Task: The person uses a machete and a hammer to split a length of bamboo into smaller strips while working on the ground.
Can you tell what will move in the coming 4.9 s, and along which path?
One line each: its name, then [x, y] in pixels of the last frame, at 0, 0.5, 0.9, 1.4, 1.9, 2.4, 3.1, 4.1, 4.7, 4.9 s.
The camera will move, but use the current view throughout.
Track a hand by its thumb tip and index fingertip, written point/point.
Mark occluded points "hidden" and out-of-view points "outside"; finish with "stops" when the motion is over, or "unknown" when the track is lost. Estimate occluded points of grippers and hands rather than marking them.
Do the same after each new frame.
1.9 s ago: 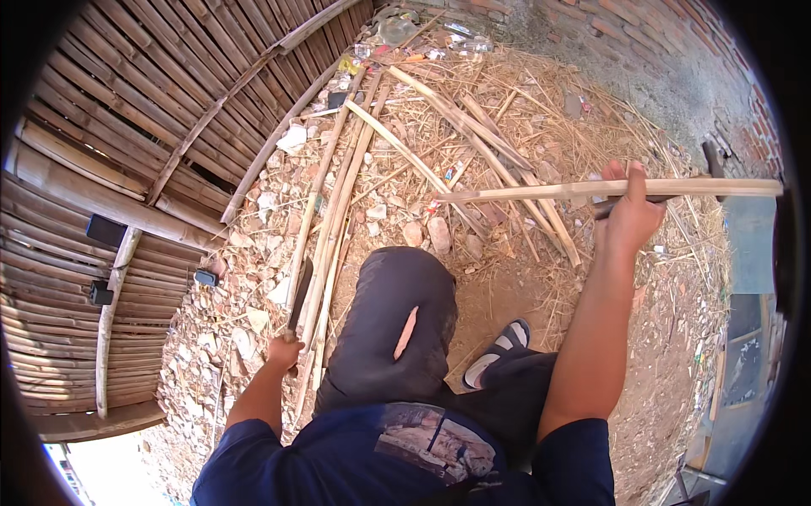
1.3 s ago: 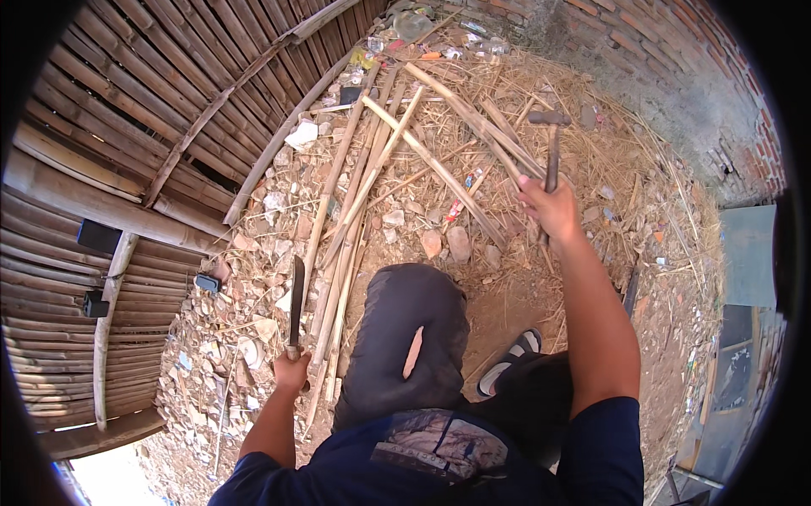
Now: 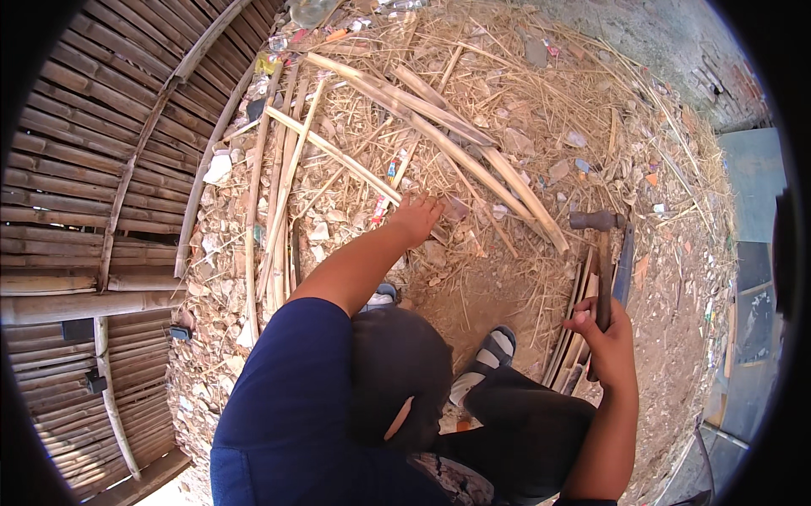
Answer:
machete with wooden handle: [297, 253] [297, 253] [297, 253] [297, 253] [297, 253] [297, 253] [297, 253] [297, 253] [297, 253] [297, 272]
hammer: [604, 278] [596, 267] [599, 272] [628, 261] [610, 236] [607, 235] [631, 292] [633, 257] [596, 265] [589, 262]
narrow bamboo strip: [359, 170] [332, 189] [277, 227] [220, 272] stops
wide half-round bamboo length: [446, 143] [446, 143] [446, 143] [446, 143] [443, 142] [432, 126] [366, 148] [546, 261] [481, 252] [482, 240]
left hand: [415, 231]/[438, 204] [381, 241]/[405, 222] [279, 326]/[291, 300] [379, 184]/[382, 164] [443, 148]/[409, 153] [416, 117]/[376, 111] [391, 171]/[348, 125] [442, 215]/[447, 143] [313, 323]/[299, 317] [304, 319]/[296, 313]
right hand: [576, 314]/[583, 310] [572, 305]/[577, 304] [577, 307]/[580, 306] [605, 279]/[597, 281] [591, 265]/[585, 271] [589, 256]/[582, 265] [594, 309]/[590, 293] [535, 229]/[579, 216] [487, 225]/[547, 193] [488, 212]/[548, 185]

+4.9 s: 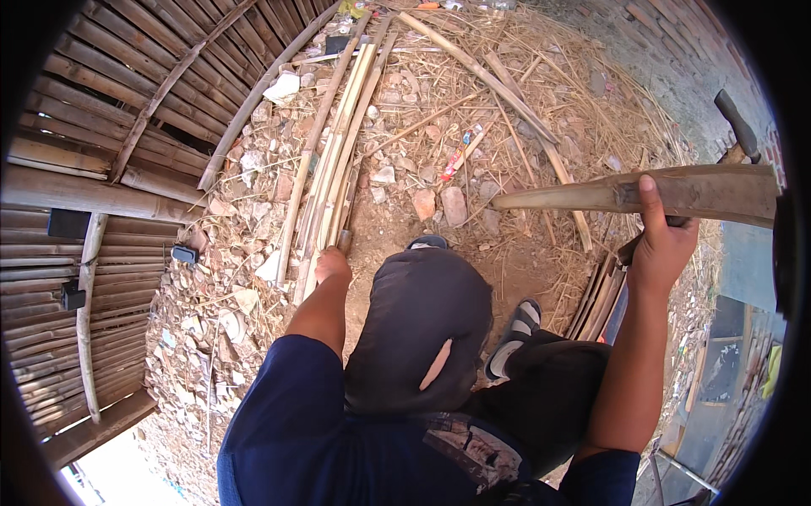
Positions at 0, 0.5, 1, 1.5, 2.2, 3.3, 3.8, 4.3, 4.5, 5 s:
machete with wooden handle: [351, 209] [364, 211] [355, 201] [414, 7] [639, 96] [625, 69] [616, 57] [655, 104] [656, 123] [665, 137]
hammer: [684, 215] [688, 220] [672, 204] [666, 145] [674, 156] hidden hidden hidden hidden hidden
wide half-round bamboo length: [627, 194] [624, 199] [640, 187] [637, 168] [653, 190] hidden hidden hidden hidden hidden
left hand: [340, 261]/[331, 253] [368, 256]/[349, 248] [344, 233]/[336, 239] [341, 158]/[332, 135] [605, 252]/[568, 173] [610, 298]/[542, 163] [584, 315]/[537, 177] [611, 349]/[607, 238] [609, 359]/[611, 250] [619, 353]/[619, 254]
right hand: [648, 175]/[664, 175] [649, 184]/[662, 180] [632, 173]/[649, 168] [607, 149]/[625, 165] [621, 160]/[633, 171] unknown

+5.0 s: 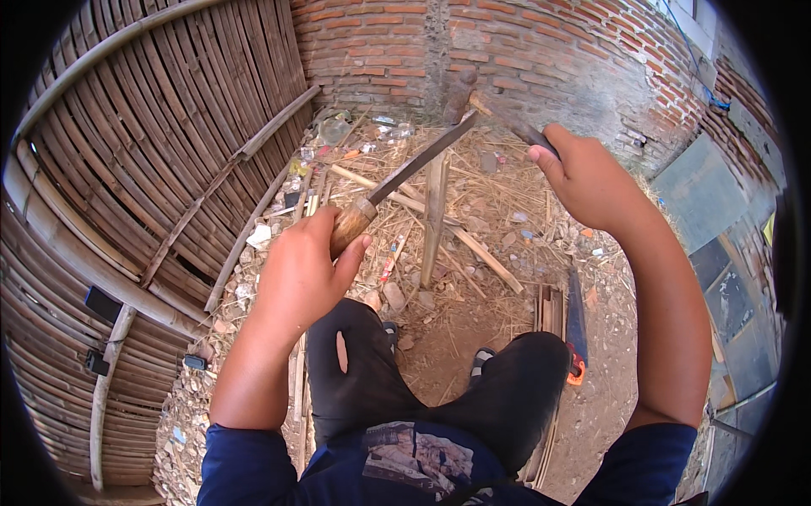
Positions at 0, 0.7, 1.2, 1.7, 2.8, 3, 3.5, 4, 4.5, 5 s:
machete with wooden handle: [400, 176] [415, 171] [418, 174] [418, 176] [413, 194] [407, 195] [406, 199] [397, 197] [395, 202] [395, 211]
hammer: [520, 128] [543, 132] [571, 99] [606, 74] [536, 181] [584, 111] [589, 112] [517, 267] [509, 204] [510, 200]
left hand: [365, 243]/[339, 215] [367, 229]/[330, 220] [371, 232]/[332, 223] [369, 233]/[332, 226] [365, 240]/[334, 231] [362, 245]/[333, 237] [359, 248]/[332, 241] [354, 240]/[327, 231] [357, 242]/[329, 235] [349, 248]/[326, 240]
right hand: [535, 148]/[557, 159] [563, 156]/[582, 164] [589, 128]/[607, 147] [603, 117]/[611, 144] [543, 208]/[562, 217] [594, 149]/[600, 170] [588, 153]/[590, 174] [531, 273]/[542, 274] [522, 230]/[535, 236] [522, 223]/[536, 228]

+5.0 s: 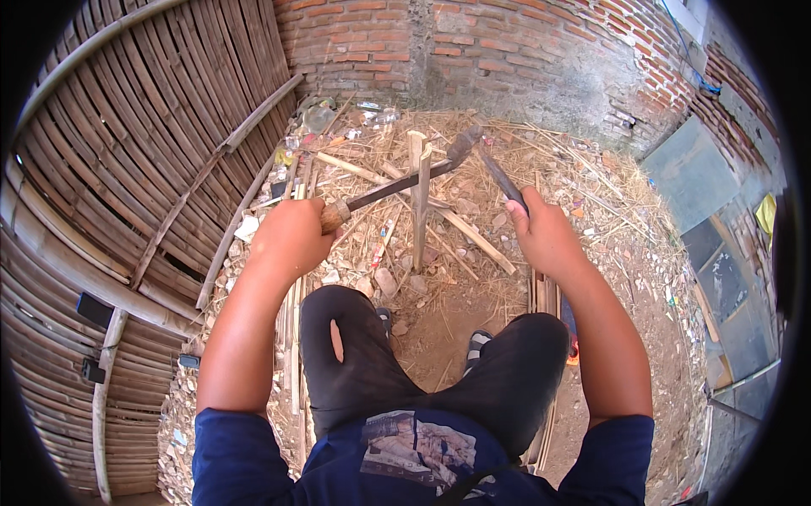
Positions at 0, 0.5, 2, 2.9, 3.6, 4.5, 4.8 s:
machete with wooden handle: [383, 192] [388, 194] [386, 189] [411, 177] [405, 184] [401, 185] [395, 188]
hammer: [501, 178] [492, 181] [495, 170] [529, 170] [569, 108] [497, 203] [564, 140]
wide half-round bamboo length: [419, 200] [421, 200] [416, 194] [435, 189] [429, 189] [423, 189] [421, 189]
left hand: [337, 232]/[314, 225] [336, 237]/[321, 228] [334, 234]/[319, 226] [361, 212]/[349, 199] [347, 216]/[345, 211] [341, 220]/[339, 213] [336, 224]/[333, 217]
right hand: [514, 201]/[528, 206] [503, 210]/[517, 221] [501, 191]/[509, 205] [542, 197]/[545, 208] [565, 148]/[558, 165] [512, 212]/[522, 219] [546, 164]/[545, 177]

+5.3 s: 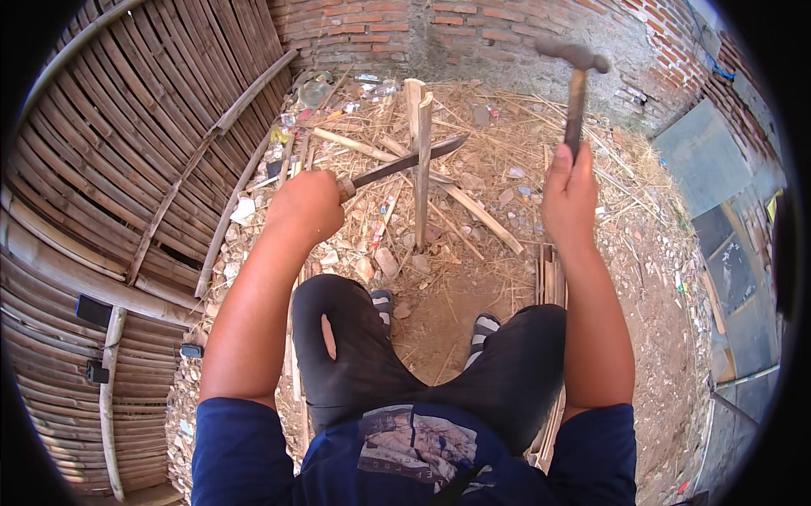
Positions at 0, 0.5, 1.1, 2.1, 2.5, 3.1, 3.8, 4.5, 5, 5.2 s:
machete with wooden handle: [392, 168] [388, 167] [397, 168] [395, 168] [399, 167] [400, 172] [405, 177] [407, 180] [403, 184] [408, 191]
hammer: [575, 116] [580, 93] [593, 94] [564, 108] [499, 153] [493, 154] [535, 118] [569, 106] [559, 100] [482, 191]
wide half-round bamboo length: [421, 168] [417, 167] [423, 166] [421, 164] [424, 164] [425, 168] [429, 171] [433, 170] [427, 170] [437, 174]
left hand: [327, 209]/[324, 202] [324, 208]/[323, 202] [332, 208]/[328, 200] [336, 208]/[333, 201] [342, 207]/[341, 201] [342, 208]/[342, 203] [353, 215]/[349, 210] [356, 222]/[351, 215] stops
right hand: [548, 147]/[550, 161] [571, 127]/[565, 149] [563, 134]/[558, 150] [556, 143]/[551, 162] [510, 169]/[524, 183] [504, 169]/[516, 181] [543, 142]/[544, 164] [556, 143]/[554, 159] [549, 136]/[546, 156] [491, 208]/[505, 215]

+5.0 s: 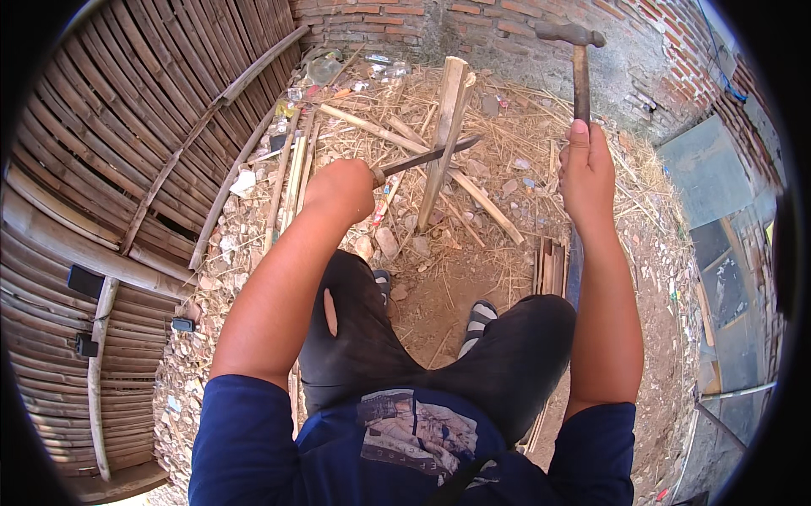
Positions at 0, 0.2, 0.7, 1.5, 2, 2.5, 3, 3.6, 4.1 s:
hammer: [582, 94] [495, 176] [558, 129] [557, 125] [557, 131] [552, 139] [544, 150] [566, 140] [544, 140]
wide half-round bamboo length: [442, 149] [452, 154] [446, 151] [445, 140] [450, 141] [448, 142] [450, 145] [457, 139] [460, 142]
left hand: [360, 193]/[356, 191] [362, 196]/[361, 192] [361, 191]/[369, 186] [362, 176]/[357, 168] [368, 188]/[365, 180] [365, 188]/[363, 182] [367, 195]/[364, 189] [387, 194]/[379, 187] [383, 193]/[375, 181]
right hand: [569, 127]/[564, 147] [504, 193]/[516, 202] [547, 159]/[548, 176] [550, 164]/[537, 159] [552, 170]/[531, 180] [541, 180]/[522, 194] [545, 184]/[520, 201] [567, 171]/[543, 185] [553, 177]/[529, 189]

